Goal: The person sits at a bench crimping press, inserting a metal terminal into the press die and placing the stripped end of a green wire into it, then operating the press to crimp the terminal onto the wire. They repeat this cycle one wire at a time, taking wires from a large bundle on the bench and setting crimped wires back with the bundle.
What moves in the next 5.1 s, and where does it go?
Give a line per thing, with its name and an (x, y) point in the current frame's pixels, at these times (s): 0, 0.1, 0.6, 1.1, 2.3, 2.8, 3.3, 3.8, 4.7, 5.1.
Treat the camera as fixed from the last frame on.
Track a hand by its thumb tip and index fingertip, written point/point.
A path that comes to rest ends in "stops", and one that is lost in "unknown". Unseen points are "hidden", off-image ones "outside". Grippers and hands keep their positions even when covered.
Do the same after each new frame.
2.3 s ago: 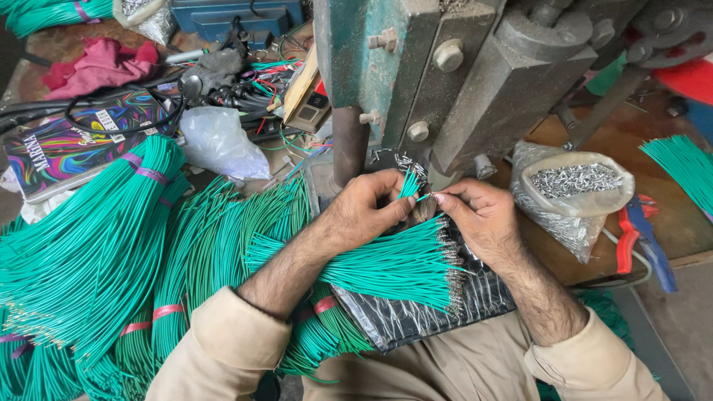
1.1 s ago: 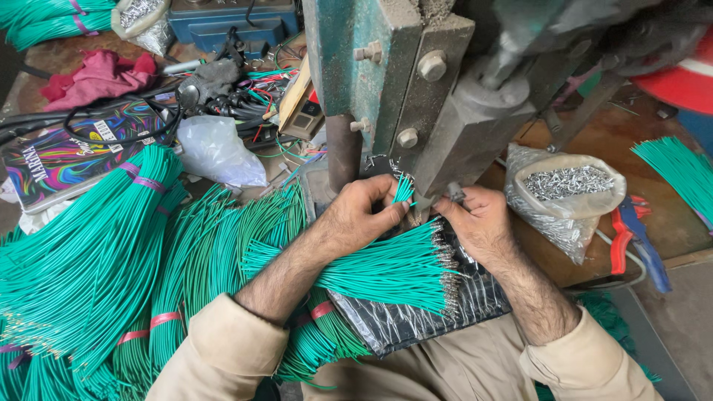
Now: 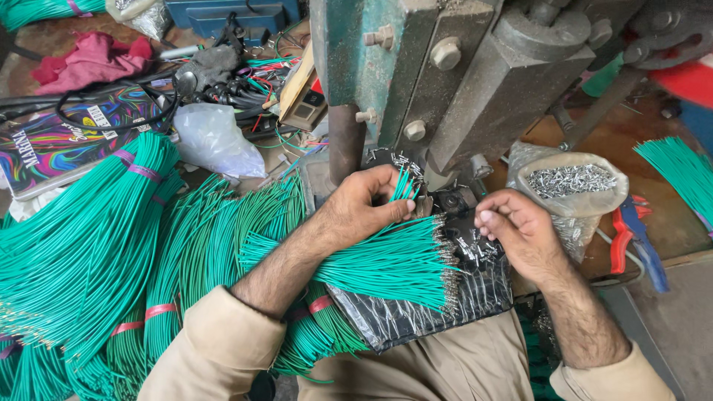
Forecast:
left hand: (411, 207)/(406, 202) (410, 205)/(403, 205) (409, 200)/(392, 206) (409, 205)/(399, 207) (412, 207)/(408, 204) (414, 208)/(409, 206) (413, 203)/(403, 206) (409, 202)/(397, 205) stops
right hand: (479, 214)/(474, 209) (475, 204)/(469, 197) (435, 198)/(432, 196) (445, 212)/(437, 204) (475, 221)/(474, 214) (486, 216)/(481, 203) (457, 200)/(456, 193) (443, 196)/(439, 194) (435, 200)/(433, 199) (434, 201)/(432, 198)

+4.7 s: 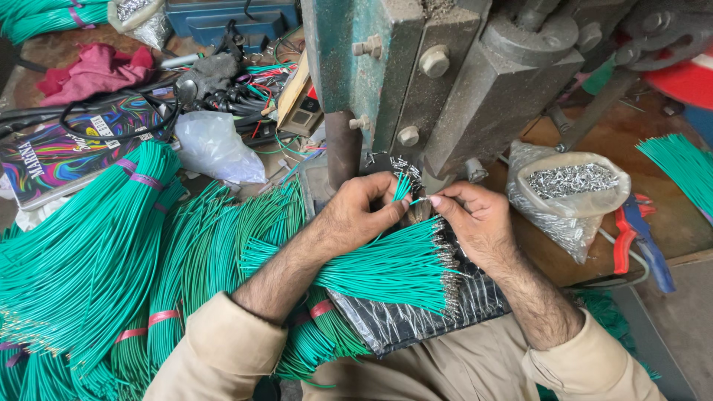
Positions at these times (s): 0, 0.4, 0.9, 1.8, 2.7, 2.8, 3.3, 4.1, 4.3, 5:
right hand: (436, 202)/(433, 201) (435, 203)/(433, 200) (440, 205)/(436, 196) (442, 199)/(438, 197) (437, 201)/(434, 201) (436, 201)/(434, 201) (435, 200)/(431, 198) (474, 223)/(468, 209) (471, 201)/(465, 195) (435, 202)/(433, 199)

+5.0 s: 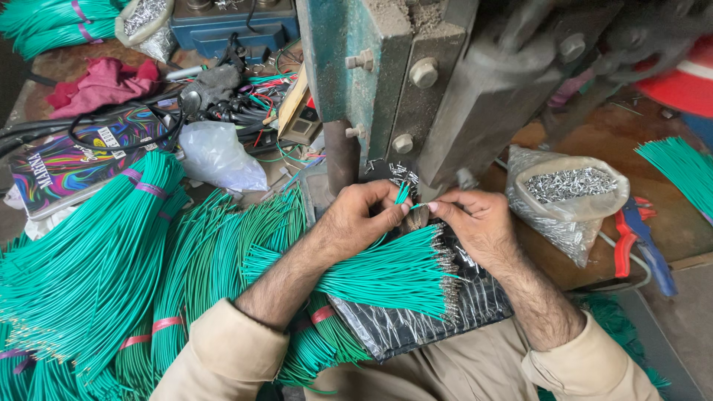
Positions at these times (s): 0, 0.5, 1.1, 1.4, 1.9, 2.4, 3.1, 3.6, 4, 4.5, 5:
left hand: (407, 210)/(404, 213) (408, 226)/(405, 214) (407, 208)/(404, 207) (408, 213)/(407, 205) (406, 213)/(405, 213) (403, 214)/(404, 212) (409, 228)/(406, 213) (406, 210)/(404, 206) (405, 209)/(405, 210) (404, 209)/(403, 210) (408, 213)/(408, 205)
right hand: (435, 208)/(433, 204) (464, 235)/(454, 227) (470, 245)/(470, 233) (473, 235)/(478, 232) (442, 205)/(437, 198) (433, 207)/(430, 205) (462, 233)/(457, 224) (466, 214)/(461, 207) (437, 204)/(433, 202) (433, 209)/(429, 203) (476, 243)/(473, 234)

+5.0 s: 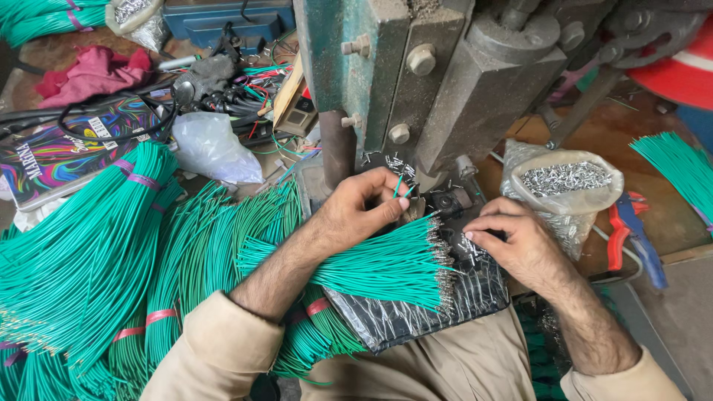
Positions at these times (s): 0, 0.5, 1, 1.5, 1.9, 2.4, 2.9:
small bunch of green wires: (401, 188) (397, 188) (399, 188) (398, 190) (408, 204) (404, 189) (413, 200)
left hand: (404, 207)/(405, 198) (401, 204)/(399, 202) (402, 204)/(399, 203) (402, 207)/(402, 203) (410, 223)/(408, 217) (406, 203)/(406, 197) (403, 205)/(402, 205)
right hand: (472, 237)/(469, 228) (442, 201)/(438, 192) (430, 199)/(427, 197) (436, 209)/(430, 196) (470, 244)/(465, 233) (470, 208)/(467, 204) (444, 198)/(439, 193)

